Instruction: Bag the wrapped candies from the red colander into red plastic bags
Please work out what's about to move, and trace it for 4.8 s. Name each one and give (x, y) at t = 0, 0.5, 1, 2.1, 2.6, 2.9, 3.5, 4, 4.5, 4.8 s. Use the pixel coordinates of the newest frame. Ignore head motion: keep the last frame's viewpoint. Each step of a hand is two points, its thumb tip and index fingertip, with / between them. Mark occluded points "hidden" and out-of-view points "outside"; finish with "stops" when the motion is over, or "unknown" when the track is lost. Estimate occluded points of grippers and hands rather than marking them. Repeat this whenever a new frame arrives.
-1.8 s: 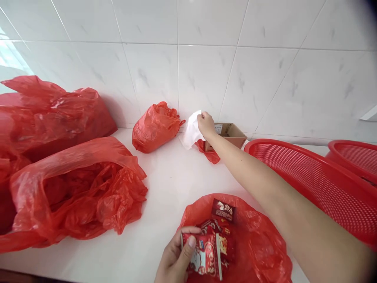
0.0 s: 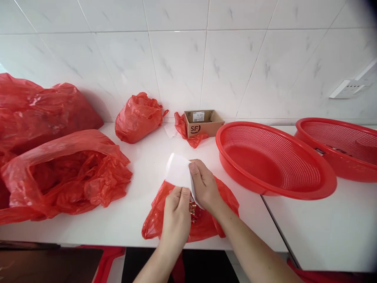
white tissue: (179, 171) (197, 166) (207, 161) (171, 184) (161, 188) (171, 169) (169, 177) (171, 176) (182, 160) (162, 200)
red snack packet with white cartoon figure: (192, 201) (200, 194) (194, 184) hidden hidden hidden hidden hidden (184, 201) (184, 201)
left hand: (194, 186)/(188, 202) (200, 191)/(208, 187) (177, 178)/(181, 166) (164, 174)/(170, 163) (170, 177)/(173, 168) (179, 178)/(183, 165) (156, 173)/(176, 167) (166, 178)/(186, 171) (176, 189)/(192, 183) (151, 179)/(174, 167)
right hand: (192, 165)/(187, 173) (197, 168)/(197, 174) (201, 162)/(188, 172) (179, 189)/(168, 172) (178, 192)/(167, 170) (178, 180)/(175, 156) (170, 187)/(173, 188) (173, 181)/(170, 168) (186, 157)/(180, 157) (169, 195)/(162, 169)

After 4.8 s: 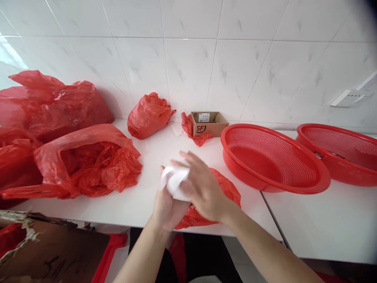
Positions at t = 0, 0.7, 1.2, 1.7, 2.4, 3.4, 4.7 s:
white tissue: (176, 182) (181, 157) (178, 171) (173, 179) (178, 157) (182, 153) (192, 160)
red snack packet with white cartoon figure: (193, 186) (192, 185) (181, 190) (184, 189) (188, 188) (181, 166) (182, 165)
left hand: (166, 166)/(184, 158) (204, 183)/(206, 169) (166, 168)/(184, 161) (160, 164)/(184, 157) (190, 179)/(197, 166) (181, 173)/(168, 156) (182, 171)/(175, 174)
right hand: (184, 177)/(176, 158) (182, 158)/(177, 152) (182, 170)/(175, 156) (173, 182)/(170, 161) (180, 154)/(174, 151) (180, 153)/(186, 156) (195, 155)/(184, 150)

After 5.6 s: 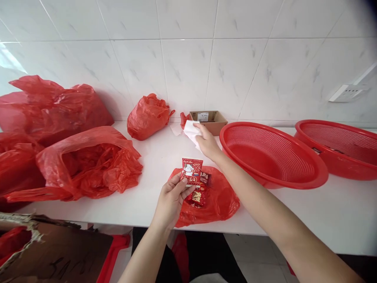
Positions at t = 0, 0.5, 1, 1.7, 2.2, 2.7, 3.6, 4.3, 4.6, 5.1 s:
white tissue: (193, 132) (181, 148) (181, 148) (167, 147) (169, 150) (170, 147) (188, 150) stops
red snack packet with white cartoon figure: (191, 171) (192, 185) (190, 189) (190, 189) (190, 189) (190, 189) (190, 189) (190, 189) (190, 189) hidden
red plastic bag filled with candies: (204, 197) (204, 197) (204, 197) (204, 197) (204, 197) (204, 197) (198, 202) (200, 214) (197, 218) hidden
left hand: (190, 178)/(190, 175) (188, 187)/(187, 170) (168, 171)/(179, 179) (149, 147)/(169, 151) (158, 143)/(181, 138) (173, 160)/(175, 158) (168, 186)/(165, 173) (167, 196)/(163, 206) (148, 179)/(152, 178) (110, 146)/(111, 149)
right hand: (195, 138)/(192, 126) (205, 168)/(197, 165) (214, 171)/(207, 172) (171, 152)/(171, 155) (171, 139)/(175, 150) (166, 132)/(172, 143) (203, 200)/(193, 185) (205, 185)/(204, 190) (210, 202)/(216, 197) (245, 158)/(263, 157)

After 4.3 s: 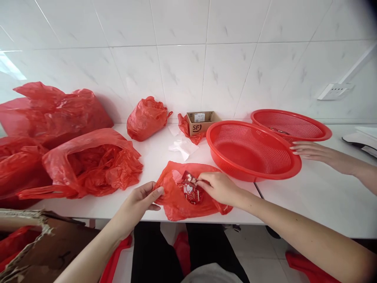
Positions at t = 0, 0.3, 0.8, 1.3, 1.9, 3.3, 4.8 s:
red plastic bag filled with candies: (190, 193) (184, 190) (184, 182) (188, 177) (192, 181) (181, 192) (184, 189)
left hand: (165, 188)/(162, 197) (147, 171)/(151, 172) (113, 143)/(114, 147) (119, 124)/(135, 126) (169, 144)/(167, 123) (168, 155)/(175, 149) (177, 173)/(172, 170)
right hand: (200, 179)/(200, 184) (206, 194)/(211, 190) (232, 151)/(248, 150) (239, 118)/(233, 122) (218, 136)/(217, 138) (186, 147)/(189, 159) (182, 167)/(177, 155)

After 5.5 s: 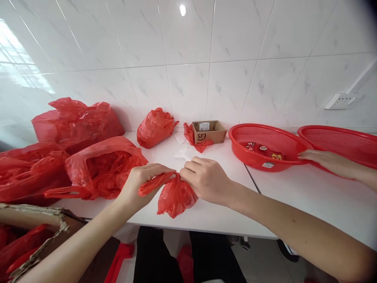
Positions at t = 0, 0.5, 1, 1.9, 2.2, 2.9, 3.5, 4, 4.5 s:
red plastic bag filled with candies: (176, 195) (79, 233) outside hidden hidden hidden hidden hidden hidden
crumpled red plastic bag: hidden hidden hidden (127, 165) (176, 193) (179, 187) (186, 182) (190, 189) (197, 192)
right hand: (187, 177)/(184, 182) (178, 181)/(175, 183) (196, 185)/(198, 188) (195, 182)/(192, 183) (194, 189)/(192, 181) (199, 206)/(201, 181) (238, 189)/(242, 180) (195, 187)/(192, 190) unknown

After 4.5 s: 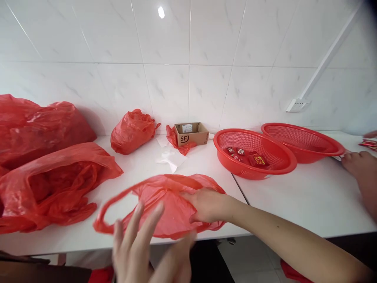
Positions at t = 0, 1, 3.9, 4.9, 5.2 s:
crumpled red plastic bag: (182, 200) (195, 204) (195, 209) (192, 204) (190, 204)
shiny red wrapped candy: hidden hidden (218, 149) (184, 175) (184, 175)
left hand: (161, 231)/(164, 218) (183, 202)/(180, 184) (167, 204)/(165, 195) (164, 199)/(156, 183) (162, 199)/(153, 184)

